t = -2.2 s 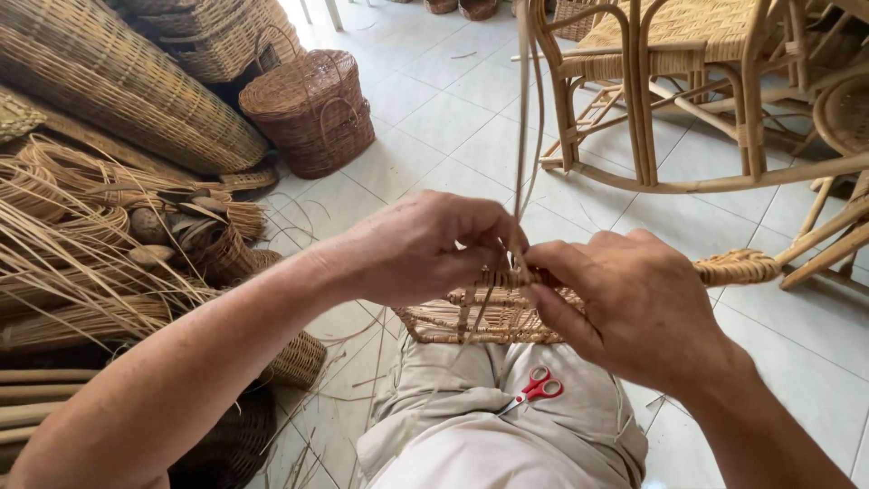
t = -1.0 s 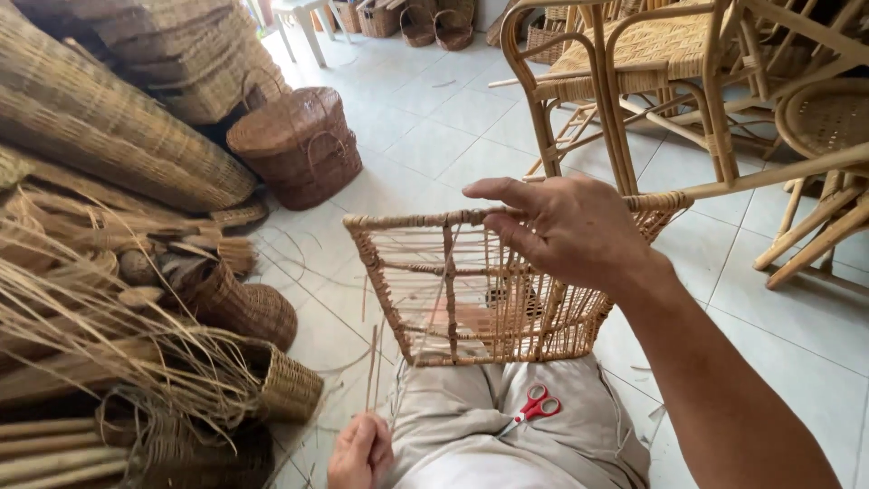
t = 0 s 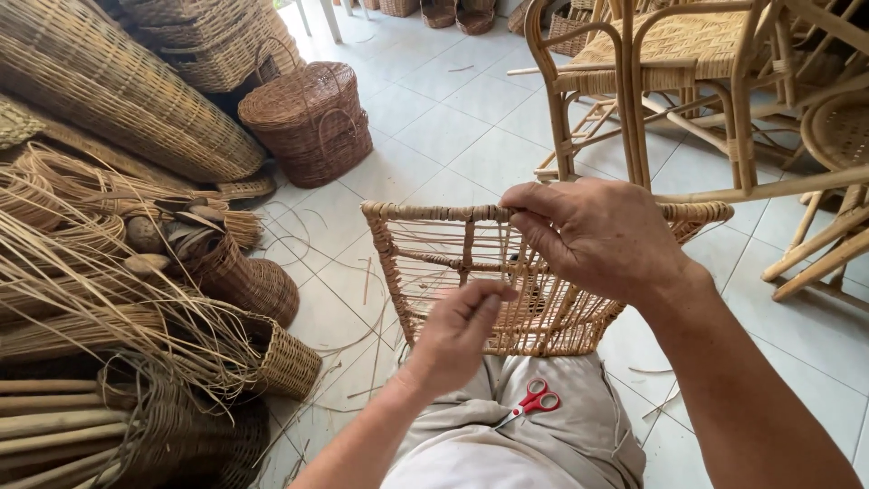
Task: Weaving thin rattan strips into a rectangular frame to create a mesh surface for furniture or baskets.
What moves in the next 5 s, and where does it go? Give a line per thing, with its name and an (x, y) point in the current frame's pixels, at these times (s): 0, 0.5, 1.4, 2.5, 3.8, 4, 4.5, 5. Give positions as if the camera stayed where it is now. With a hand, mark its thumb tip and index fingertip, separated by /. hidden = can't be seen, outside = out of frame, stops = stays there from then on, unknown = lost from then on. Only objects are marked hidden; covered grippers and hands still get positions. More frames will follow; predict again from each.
rectangular woven rattan frame: (530, 283) (528, 280) (527, 286) (527, 289) (555, 352) (557, 351) stops
thin rattan strip: (504, 258) (492, 252) (339, 182) (325, 170) (541, 450) (545, 423) (548, 398) (537, 402)
left hand: (495, 303)/(517, 296) (490, 288)/(503, 268) (521, 208)/(506, 212) (531, 200)/(496, 196) (521, 418)/(486, 392) (528, 397)/(490, 373) (538, 373)/(494, 348) (522, 380)/(483, 356)
right hand: (515, 216)/(510, 205) (514, 220)/(516, 209) (516, 244)/(531, 238) (513, 252)/(543, 254) (602, 479)/(594, 437) (592, 448)/(585, 419) (554, 425)/(569, 401) outside/(603, 475)

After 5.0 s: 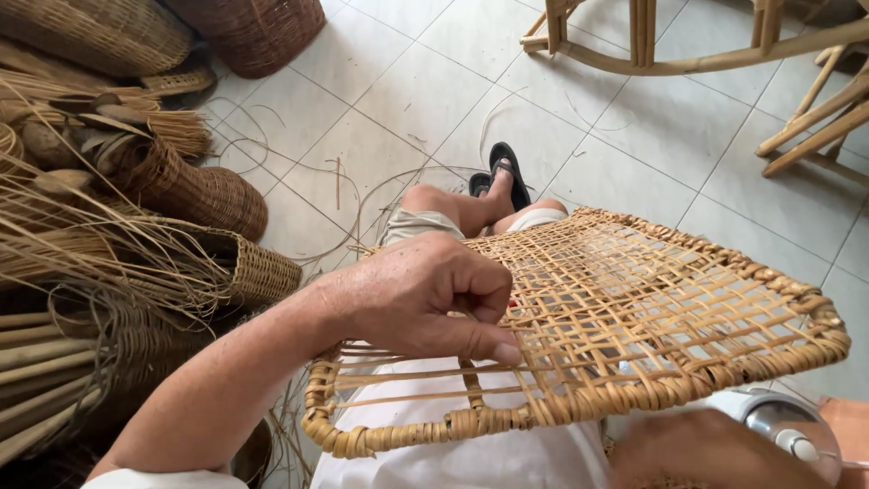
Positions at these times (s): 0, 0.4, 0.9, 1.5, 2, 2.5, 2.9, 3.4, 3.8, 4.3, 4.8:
rectangular woven rattan frame: (550, 315) (562, 244) (529, 210) (567, 242) (571, 294) (577, 291) (558, 269) (433, 236) (417, 234) stops
thin rattan strip: (527, 387) (512, 260) (517, 162) (522, 253) (561, 398) (618, 379) (590, 377) (465, 303) (454, 304) stops
left hand: (509, 360)/(460, 333) (491, 229)/(458, 233) (473, 143)/(452, 162) (499, 231)/(472, 232) (540, 376)/(497, 344) (595, 365)/(560, 353) (565, 349)/(541, 344) (451, 298)/(432, 292) (443, 298)/(423, 292) stops
right hand: (609, 488)/(596, 431) (635, 344)/(648, 331) (616, 153)/(585, 132) (630, 371)/(608, 370) (670, 440)/(578, 399) (662, 364)/(606, 321) (608, 367)/(596, 293) (484, 291)/(466, 272) (478, 323)/(462, 282) (477, 319)/(466, 278) (472, 317)/(465, 287)

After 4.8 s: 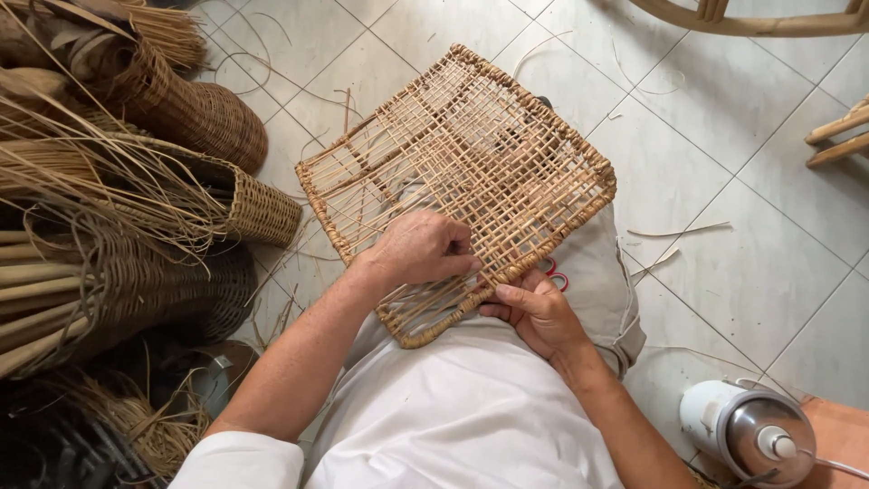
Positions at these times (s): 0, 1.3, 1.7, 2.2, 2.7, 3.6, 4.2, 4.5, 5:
thin rattan strip: (482, 278) (364, 232) (324, 251) (425, 349) (432, 424) (444, 458) (451, 454) (457, 453) (373, 234)
left hand: (473, 268)/(456, 260) (288, 186)/(271, 191) (182, 225)/(192, 231) (438, 278)/(449, 271) (458, 319)/(453, 313) (456, 302)/(454, 299) (453, 302)/(453, 298) (454, 304)/(454, 300) (303, 218)/(257, 141)
right hand: (501, 291)/(495, 257) (491, 288)/(489, 270) (491, 290)/(482, 275) (493, 283)/(488, 268) (494, 281)/(489, 265) (494, 279)/(490, 261) (492, 280)/(488, 261) (489, 279)/(487, 263) (494, 280)/(490, 269)

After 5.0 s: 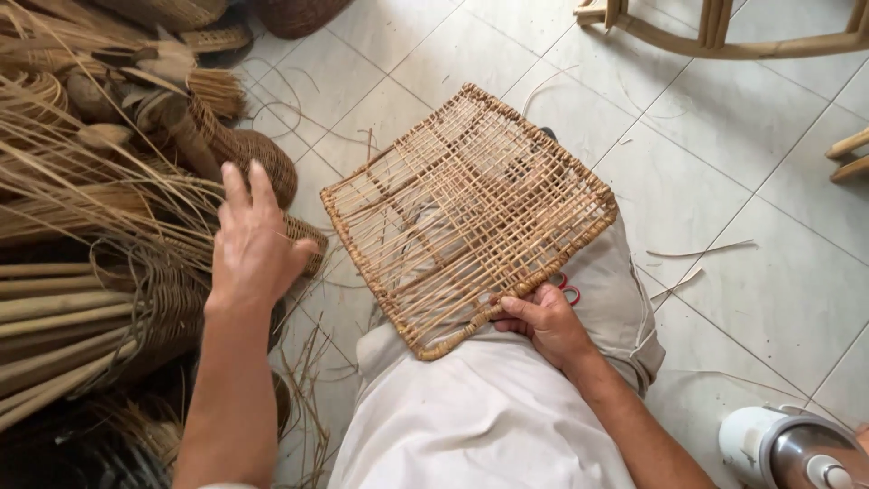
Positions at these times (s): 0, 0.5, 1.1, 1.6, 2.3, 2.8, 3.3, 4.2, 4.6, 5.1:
thin rattan strip: (387, 258) (405, 224) (420, 225) (414, 190) (430, 161) (407, 169) (440, 202) (493, 223) (506, 230) (439, 218)
left hand: (323, 242)/(283, 174) (491, 298)/(484, 285) (489, 284)/(480, 287) (480, 262)/(476, 263) (326, 136)/(311, 73) (331, 123)/(335, 126) (293, 206)/(322, 221) (450, 327)/(455, 317) (464, 336)/(460, 337) (413, 296)/(413, 292)
right hand: (503, 300)/(500, 291) (505, 304)/(501, 296) (512, 304)/(500, 285) (496, 283)/(488, 285) (507, 286)/(499, 289) (515, 280)/(511, 286) (515, 274)/(514, 277) (518, 271)/(516, 280) (516, 271)/(516, 280) (510, 278)/(509, 288)

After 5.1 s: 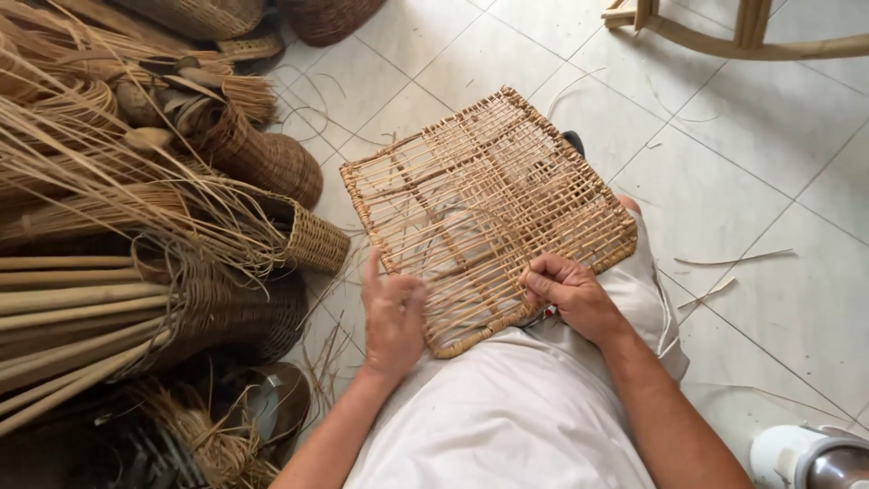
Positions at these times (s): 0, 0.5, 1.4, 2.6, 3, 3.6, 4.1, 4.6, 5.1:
rectangular woven rattan frame: (486, 217) (523, 199) (570, 214) (553, 218) (561, 216) (561, 220) stops
thin rattan strip: (455, 211) (461, 153) (479, 132) (543, 224) (531, 309) (522, 271) (512, 205) (451, 236) (430, 251)
left hand: (427, 288)/(427, 284) (432, 214)/(434, 210) (467, 217)/(467, 217) (454, 300)/(471, 293) (471, 307)/(485, 297) (447, 300)/(452, 283) (403, 268)/(411, 263) (395, 172)/(402, 163) (477, 303)/(468, 301)
right hand: (526, 274)/(524, 283) (530, 286)/(529, 295) (560, 283)/(559, 290) (547, 269)/(546, 278) (548, 271)/(544, 278) (549, 277)/(546, 286) (548, 281)/(547, 291) (540, 321)/(536, 322) (540, 311)/(537, 312)

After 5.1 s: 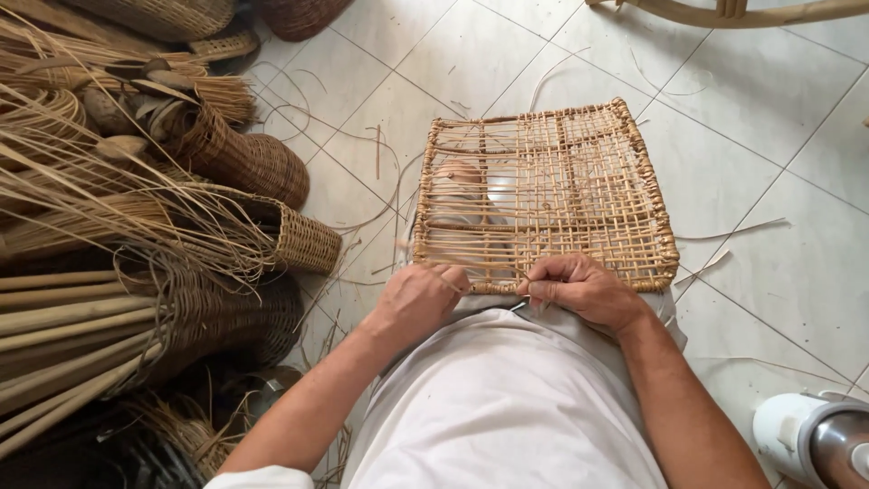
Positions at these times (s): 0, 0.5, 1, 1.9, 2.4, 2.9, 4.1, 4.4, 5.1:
thin rattan strip: (407, 244) (414, 209) (406, 227) (407, 234) (404, 248) (412, 236) (412, 234) (407, 246) (418, 175)
left hand: (461, 292)/(452, 291) (461, 292)/(454, 284) (467, 289)/(464, 283) (465, 295)/(469, 288) (468, 289)/(469, 289) (471, 287)/(469, 291) (461, 286)/(457, 285) (464, 282)/(459, 281) (460, 281)/(454, 271)

